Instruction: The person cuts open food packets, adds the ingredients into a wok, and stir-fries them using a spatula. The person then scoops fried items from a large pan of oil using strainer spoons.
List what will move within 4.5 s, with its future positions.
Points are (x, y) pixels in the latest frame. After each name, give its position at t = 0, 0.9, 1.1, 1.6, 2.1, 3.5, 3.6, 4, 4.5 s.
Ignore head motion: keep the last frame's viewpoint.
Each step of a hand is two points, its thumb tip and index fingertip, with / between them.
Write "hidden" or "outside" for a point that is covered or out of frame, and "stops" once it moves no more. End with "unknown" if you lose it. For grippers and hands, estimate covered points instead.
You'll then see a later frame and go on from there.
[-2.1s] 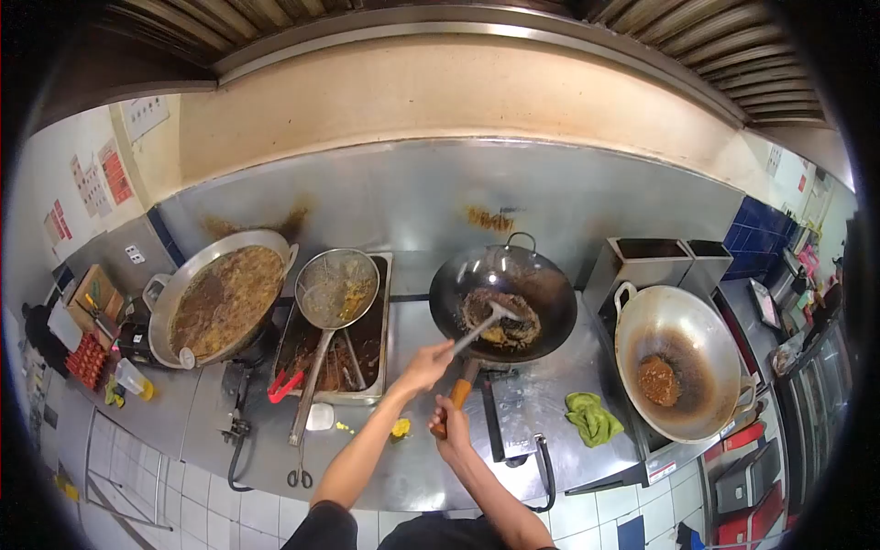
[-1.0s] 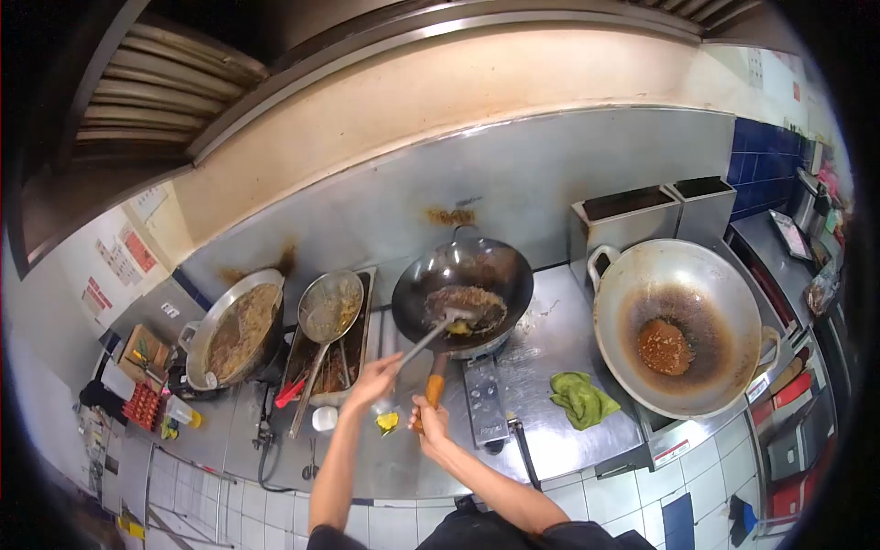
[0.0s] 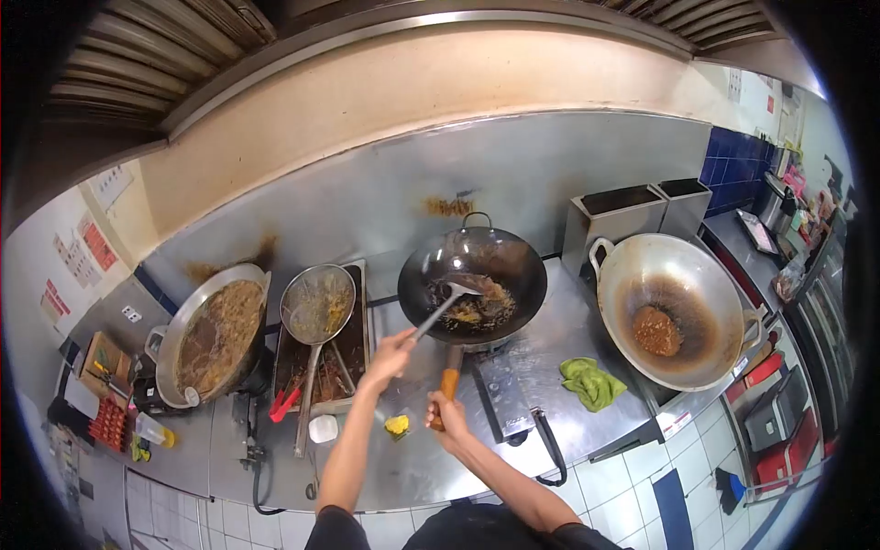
metal spatula: (440, 311) (428, 326) (462, 324) (440, 326) (449, 306) (456, 319) (458, 335) (448, 336) (434, 317)
left hand: (409, 347)/(413, 338) (390, 355)/(396, 348) (418, 354)/(420, 347) (402, 349)/(407, 344) (409, 342)/(411, 333) (418, 356)/(420, 348) (414, 364)/(418, 358) (407, 357)/(412, 351) (402, 353)/(405, 346)
right hand: (432, 395)/(436, 399) (461, 394)/(464, 400) (461, 397)/(465, 403) (467, 395)/(469, 400) (451, 398)/(454, 403) (456, 398)/(457, 403) (462, 398)/(463, 403) (464, 398)/(465, 403) (456, 399)/(458, 403)

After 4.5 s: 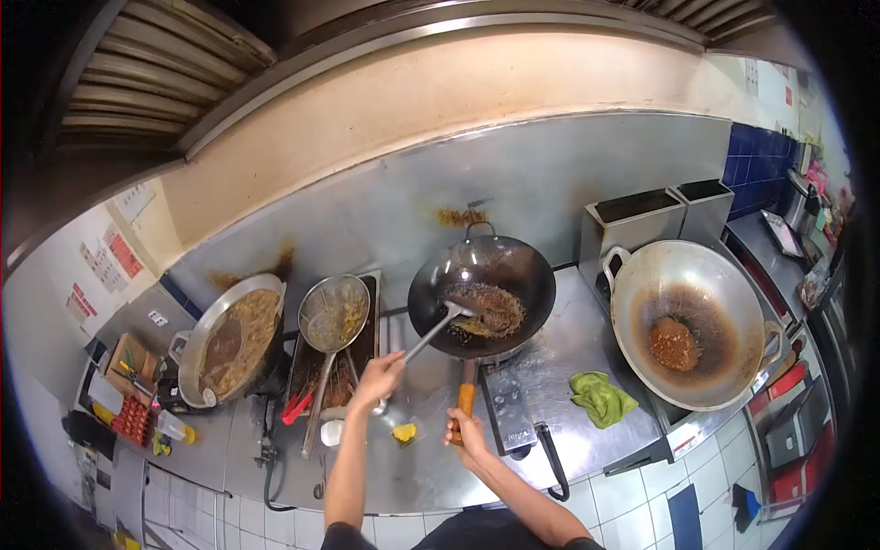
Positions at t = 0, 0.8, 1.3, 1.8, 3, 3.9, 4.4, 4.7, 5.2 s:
metal spatula: (433, 331) (451, 327) (457, 352) (481, 336) (475, 343) (429, 340) (421, 351) (429, 346) (457, 350)
left hand: (400, 366)/(405, 358) (417, 357)/(422, 353) (414, 380)/(421, 379) (438, 373)/(442, 372) (417, 374)/(418, 375) (390, 368)/(398, 368) (370, 369)/(376, 375) (381, 365)/(381, 379) (362, 463)/(368, 452)
right hand: (451, 412)/(454, 416) (454, 411)/(454, 416) (518, 453)/(518, 459) (527, 451)/(514, 459) (519, 456)/(517, 461) (491, 411)/(467, 418) (505, 463)/(498, 462) (514, 468)/(509, 470) (503, 483)/(500, 488)

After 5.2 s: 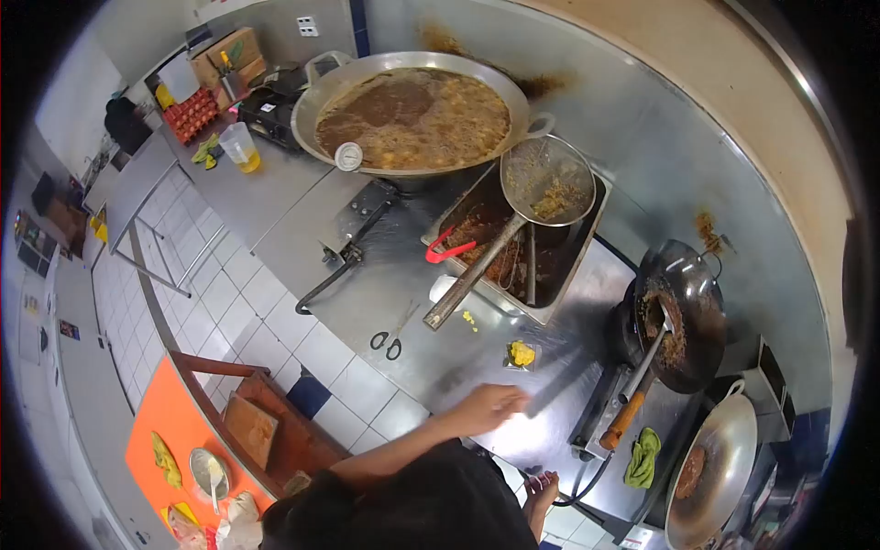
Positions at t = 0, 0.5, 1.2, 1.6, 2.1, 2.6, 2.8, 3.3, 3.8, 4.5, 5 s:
metal spatula: (650, 356) (650, 356) (650, 356) (650, 356) (650, 356) (650, 356) (650, 356) (650, 356) (683, 341) (716, 316) (725, 301)
clear plastic rice wrapper: (444, 289) (457, 294) (575, 506) (640, 531) (765, 385) (759, 340) (749, 327) (774, 418) (555, 452) (583, 416) (583, 416)
left hand: (520, 402)/(527, 389) (467, 305)/(458, 284) (581, 509)/(586, 502) (653, 526)/(653, 520) (775, 364)/(770, 361) (766, 312)/(764, 309) (763, 294)/(764, 288) (640, 372)/(663, 365) (698, 394)/(704, 390) (761, 331)/(744, 343) (774, 309)/(758, 321)
right hand: (557, 472)/(547, 472) (530, 443)/(523, 443) (597, 514)/(586, 493) (652, 532)/(651, 519) (780, 381)/(775, 370) (765, 324)/(762, 329) (763, 313)/(759, 315) (771, 443)/(769, 439) (573, 459)/(570, 457) (640, 405)/(627, 409) (643, 413)/(634, 427)

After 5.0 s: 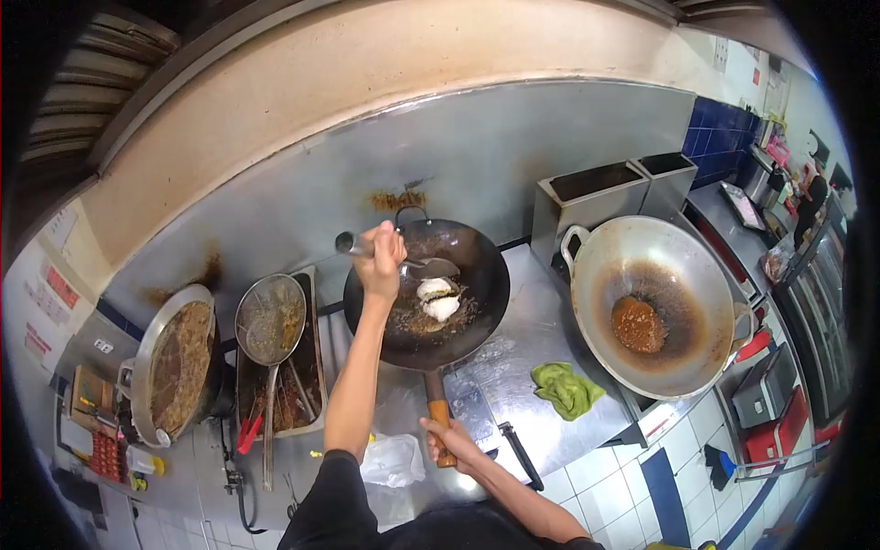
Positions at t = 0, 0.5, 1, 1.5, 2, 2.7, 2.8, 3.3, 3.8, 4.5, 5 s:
metal spatula: (399, 258) (398, 239) (399, 267) (409, 280) (405, 265) (402, 274) (405, 273) (416, 274) (400, 261) (394, 306) (406, 319)
clump of white rice: (439, 300) (435, 296) (434, 299) (436, 303) (431, 308) (431, 306) (431, 308) (435, 310) (431, 305) (436, 320) (434, 320)
left hand: (388, 227)/(389, 258) (391, 208)/(385, 241) (393, 239)/(393, 268) (399, 243)/(396, 272) (402, 231)/(400, 254) (389, 241)/(393, 266) (396, 246)/(403, 266) (407, 246)/(413, 269) (396, 230)/(400, 253) (391, 278)/(392, 307) (404, 301)/(397, 331)
right hand: (421, 421)/(434, 433) (456, 417)/(468, 425) (464, 412)/(475, 419) (469, 411)/(479, 418) (469, 409)/(480, 418) (462, 413)/(470, 421) (451, 417)/(463, 427) (423, 422)/(433, 429) (425, 424)/(434, 429) (429, 422)/(437, 428) (434, 421)/(443, 429)

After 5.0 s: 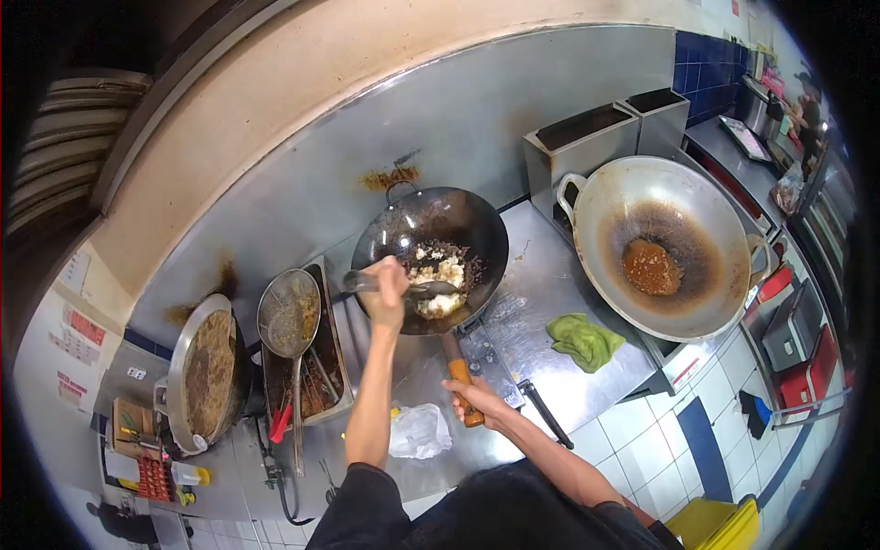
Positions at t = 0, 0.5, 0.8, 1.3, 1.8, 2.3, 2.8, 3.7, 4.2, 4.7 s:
metal spatula: (404, 286) (394, 279) (401, 266) (389, 242) (401, 225) (381, 276) (391, 280) (417, 272) (409, 256) (417, 322)
clump of white rice: (439, 286) (436, 273) (432, 273) (428, 275) (429, 274) (423, 271) (428, 274) (438, 256) (441, 269) (436, 269)
left hand: (390, 265)/(388, 295) (374, 255)/(379, 285) (387, 242)/(393, 267) (382, 212)/(391, 232) (389, 192)/(399, 207) (356, 253)/(364, 285) (368, 254)/(380, 286) (405, 251)/(412, 276) (395, 233)/(402, 255) (403, 352)/(410, 345)
right hand: (444, 383)/(455, 390) (446, 382)/(455, 388) (447, 381)/(458, 387) (450, 382)/(459, 386) (450, 380)/(462, 386) (456, 377)/(467, 383) (450, 381)/(462, 390) (405, 381)/(404, 386) (508, 427)/(509, 432) (508, 419)/(507, 421)

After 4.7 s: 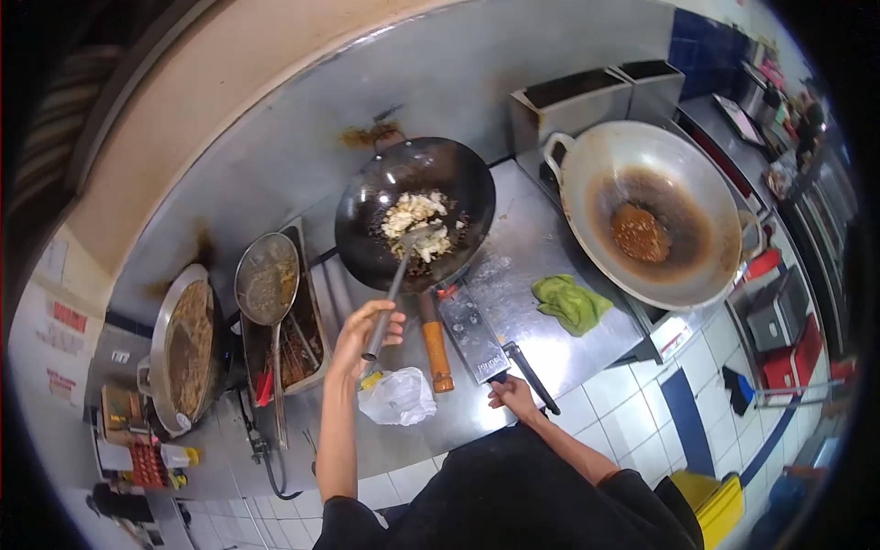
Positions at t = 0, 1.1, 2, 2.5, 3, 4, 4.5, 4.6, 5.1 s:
metal spatula: (397, 279) (382, 263) (394, 270) (400, 287) (395, 287) (367, 220) (352, 187) (335, 181) (361, 250)
clump of white rice: (417, 223) (420, 238) (413, 240) (420, 244) (419, 237) (432, 203) (436, 205) (433, 211) (408, 214)
left hand: (383, 312)/(390, 304) (374, 300)/(384, 298) (381, 308)/(379, 285) (385, 322)/(383, 301) (376, 316)/(376, 297) (328, 254)/(341, 233) (311, 201)/(323, 187) (302, 189)/(314, 177) (312, 275)/(314, 252)
right hand: (494, 383)/(493, 386) (420, 354)/(428, 355) (420, 351)/(425, 351) (424, 350)/(429, 350) (423, 352)/(428, 351) (458, 341)/(466, 342) (545, 228)/(560, 225) (548, 215)/(562, 210) (550, 232)/(569, 222)

